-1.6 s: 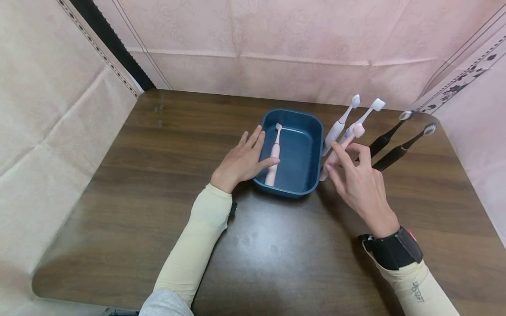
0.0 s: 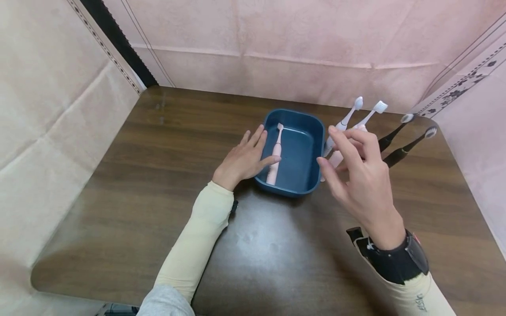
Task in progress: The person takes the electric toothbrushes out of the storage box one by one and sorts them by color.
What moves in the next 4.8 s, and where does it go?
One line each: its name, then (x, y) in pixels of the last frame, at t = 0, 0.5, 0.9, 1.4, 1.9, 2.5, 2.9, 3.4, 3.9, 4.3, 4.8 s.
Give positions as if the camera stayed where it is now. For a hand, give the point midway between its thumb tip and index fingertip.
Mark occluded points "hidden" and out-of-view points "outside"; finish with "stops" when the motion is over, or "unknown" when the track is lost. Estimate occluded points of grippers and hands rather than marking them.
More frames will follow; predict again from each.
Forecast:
right hand: (324, 145) (297, 132) (280, 134) (270, 144) (269, 144) (267, 147) (267, 152) (267, 155) (268, 156) (271, 156) (274, 155)

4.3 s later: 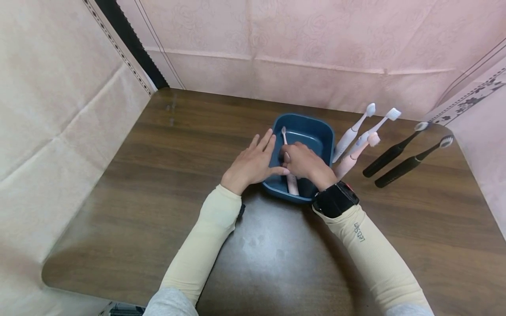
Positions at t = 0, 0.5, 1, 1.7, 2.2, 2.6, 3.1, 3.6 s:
pink electric toothbrush: (289, 162) (292, 161) (293, 150) (304, 125) (316, 121) (321, 123) (338, 128) (360, 140)
right hand: (279, 160) (283, 159) (285, 147) (295, 126) (305, 127) (310, 129) (325, 136) (344, 145)

